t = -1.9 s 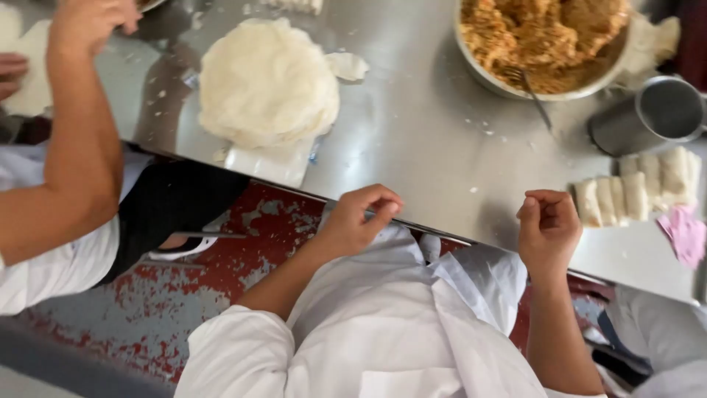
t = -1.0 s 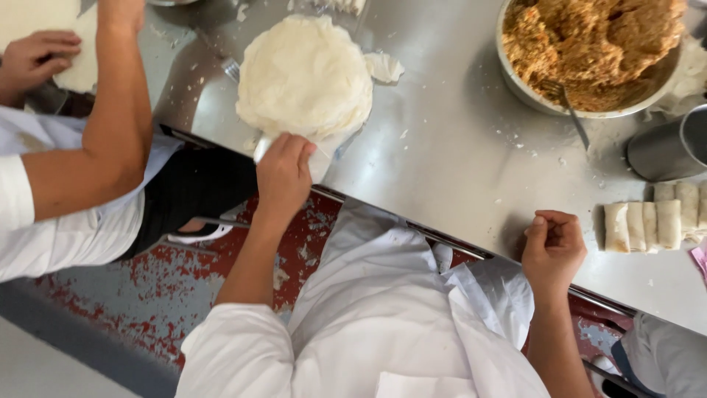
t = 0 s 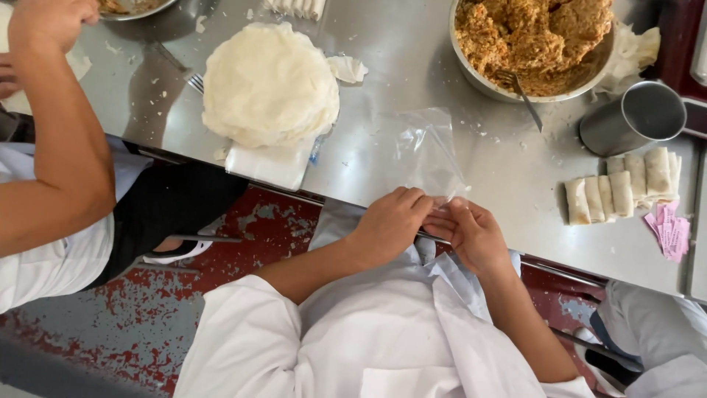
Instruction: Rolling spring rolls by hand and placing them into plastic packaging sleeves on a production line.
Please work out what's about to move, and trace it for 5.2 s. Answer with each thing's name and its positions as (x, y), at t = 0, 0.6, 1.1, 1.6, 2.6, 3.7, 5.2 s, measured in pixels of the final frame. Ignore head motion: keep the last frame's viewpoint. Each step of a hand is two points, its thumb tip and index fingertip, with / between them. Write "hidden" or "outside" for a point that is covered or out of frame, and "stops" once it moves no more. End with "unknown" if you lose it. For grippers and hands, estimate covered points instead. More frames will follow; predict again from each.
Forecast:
clear plastic sleeve: (425, 158) (461, 169) (460, 172) (433, 173) (472, 198) (437, 164) (440, 143)
left hand: (427, 213)/(422, 209) (424, 200)/(416, 212) (434, 208)/(430, 215) (438, 204)/(431, 205) (492, 275)/(495, 279) (410, 128)/(390, 105) (430, 183)/(440, 181)
right hand: (456, 199)/(438, 207) (447, 207)/(462, 228) (443, 214)/(464, 237) (457, 230)/(450, 220) (486, 179)/(472, 151) (572, 254)/(550, 229) (633, 179)/(663, 183)

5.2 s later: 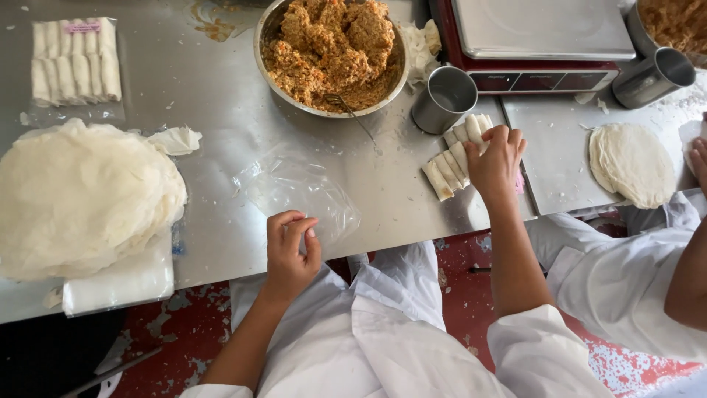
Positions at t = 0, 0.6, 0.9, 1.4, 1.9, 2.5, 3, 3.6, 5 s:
bunch of spring rolls: (477, 129) (494, 126) (485, 141) (406, 192) (396, 215) (368, 226) (324, 209) (344, 213) (356, 216)
left hand: (307, 228)/(315, 223) (306, 229)/(316, 225) (330, 225)/(341, 220) (391, 200)/(385, 181) (390, 212)/(392, 187) (384, 231)/(377, 216) (343, 210)/(331, 182) (358, 209)/(356, 192) (376, 218)/(369, 201)
right hand: (469, 146)/(488, 141) (488, 134)/(512, 126) (496, 141)/(501, 138) (407, 203)/(425, 195) (402, 225)/(413, 195) (396, 229)/(394, 199) (368, 206)/(388, 198) (375, 221)/(382, 205) (394, 213)/(390, 190)

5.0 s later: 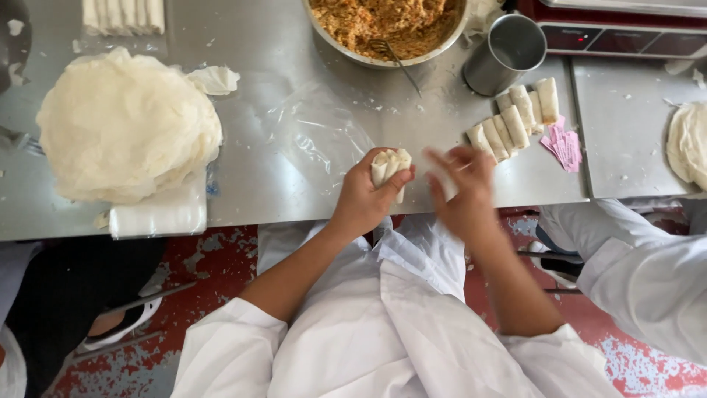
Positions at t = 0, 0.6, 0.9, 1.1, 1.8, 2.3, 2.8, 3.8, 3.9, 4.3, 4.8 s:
clear plastic sleeve: (318, 138) (318, 138) (318, 138) (318, 138) (318, 138) (333, 143) (357, 165) (399, 185) (399, 184) (398, 174) (395, 174)
bunch of spring rolls: (390, 168) (406, 166) (402, 163) (408, 163) (439, 159) (398, 182) (371, 180) (379, 180) (379, 178) (371, 173) (371, 160)
spring roll: (481, 143) (465, 147) (437, 155) (435, 161) (455, 145) (410, 173) (384, 169) (390, 169) (389, 169) (385, 164) (385, 157)
left hand: (411, 174)/(405, 156) (437, 167)/(431, 152) (423, 165)/(418, 149) (423, 166)/(418, 150) (384, 162)/(377, 125) (379, 182)/(372, 192) (388, 204)/(384, 217) (348, 214)/(364, 182) (355, 216)/(374, 186) (387, 232)/(413, 209) (381, 207)/(394, 172)
right hand: (430, 173)/(429, 148) (473, 160)/(470, 156) (432, 176)/(459, 142) (428, 187)/(449, 145) (461, 176)/(465, 138) (404, 204)/(412, 171) (412, 195)/(415, 201) (387, 203)/(393, 166) (386, 212)/(398, 162) (387, 197)/(384, 154) (404, 208)/(402, 175)

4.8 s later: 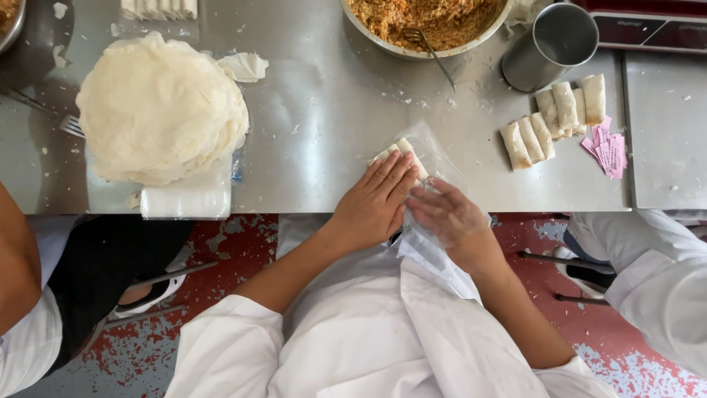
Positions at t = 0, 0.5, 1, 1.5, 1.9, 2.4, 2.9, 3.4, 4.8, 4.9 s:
spring roll: (411, 155) (398, 149) stops
spring roll: (515, 146) (515, 146) (515, 146) (514, 145) (454, 184) (460, 198) (458, 193) (457, 190) (594, 25) (605, 36)
spring roll: (542, 135) (542, 135) (542, 135) (542, 135) (542, 135) (544, 128) (474, 175) (474, 179) (597, 11) (612, 18)
left hand: (403, 205)/(419, 170) (385, 211)/(415, 179) (392, 211)/(417, 178) (404, 212)/(428, 181) (454, 192)/(455, 174) (454, 201)/(456, 176) (453, 187)/(449, 167) (455, 183)/(447, 149) (376, 180)/(381, 163) (409, 194)/(417, 182)
right hand: (427, 208)/(427, 173) (499, 183)/(484, 179) (573, 148)/(569, 149) (512, 159)/(519, 159) (489, 182)/(488, 177) (545, 151)/(559, 150) (478, 190)/(490, 157) (458, 207)/(480, 162) (597, 39)/(605, 17) (601, 45)/(626, 17)

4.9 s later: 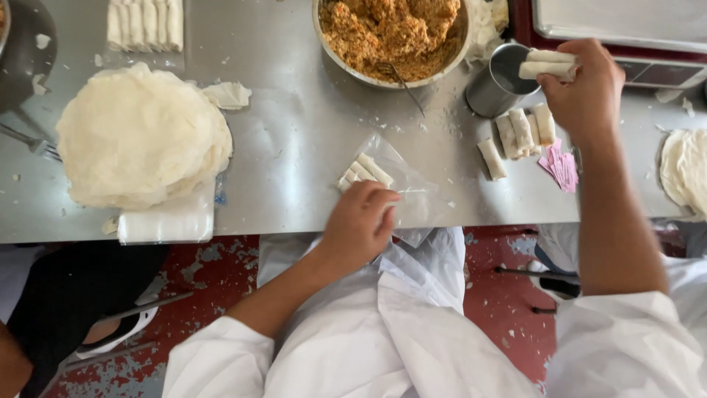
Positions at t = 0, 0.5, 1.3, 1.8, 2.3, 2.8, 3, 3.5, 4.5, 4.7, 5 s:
clear plastic sleeve: (398, 190) (388, 185) (378, 176) (382, 182) (392, 198) (395, 196) (390, 195) (390, 176) (373, 167) (372, 167) (370, 173)
bunch of spring rolls: (363, 175) (363, 175) (363, 175) (363, 175) (368, 189) (369, 192) (368, 192) (362, 182) (352, 162) stops
spring roll: (546, 71) (449, 255) hidden hidden hidden hidden hidden hidden hidden hidden hidden
spring roll: (550, 56) (458, 247) (415, 192) (390, 158) (386, 154) (386, 158) (386, 158) (388, 140) stops
spring roll: (545, 124) (545, 124) (545, 124) (545, 124) (545, 124) (545, 124) (545, 124) (545, 124) (541, 121) (550, 127) (500, 159)
left hand: (388, 209)/(394, 198) (442, 219)/(444, 216) (445, 195)/(446, 194) (446, 195)/(445, 192) (370, 153)/(368, 140) (376, 168)/(361, 154) (364, 168)/(362, 152) (368, 158)/(372, 128) (397, 210)/(417, 187) stops
right hand: (544, 78)/(562, 56) (450, 267)/(464, 238) (434, 223)/(429, 201) (415, 216)/(410, 201) (411, 210)/(397, 191) (402, 214)/(390, 186) (415, 212)/(398, 185) (385, 205)/(377, 175) (548, 136)/(558, 129) (545, 142)/(559, 141) (493, 167)/(512, 160)

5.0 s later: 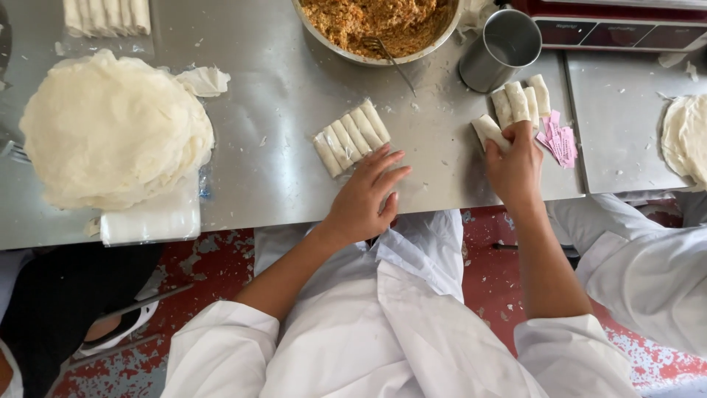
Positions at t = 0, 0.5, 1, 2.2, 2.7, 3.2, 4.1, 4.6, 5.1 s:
spring roll: (496, 134) (428, 164) (418, 165) (417, 162) (413, 163) (417, 157) (426, 164) (420, 165) (442, 188)
spring roll: (484, 135) (402, 160) (403, 162) (401, 161) (400, 161) (407, 156) (416, 162) (404, 161) (411, 171)
left hand: (393, 193)/(411, 167) (407, 159)/(413, 131) (411, 162)/(415, 133) (410, 160)/(420, 142) (418, 166)/(418, 149) (410, 160)/(411, 140) (426, 179)/(404, 134) (420, 163)/(423, 133) (429, 178)/(433, 170)
right hand: (489, 142)/(508, 135) (428, 170)/(426, 166) (426, 173)/(426, 155) (413, 180)/(426, 146) (401, 193)/(427, 168) (404, 186)/(415, 185) (411, 190)/(444, 147) (418, 189)/(438, 152) (425, 180)/(432, 151)

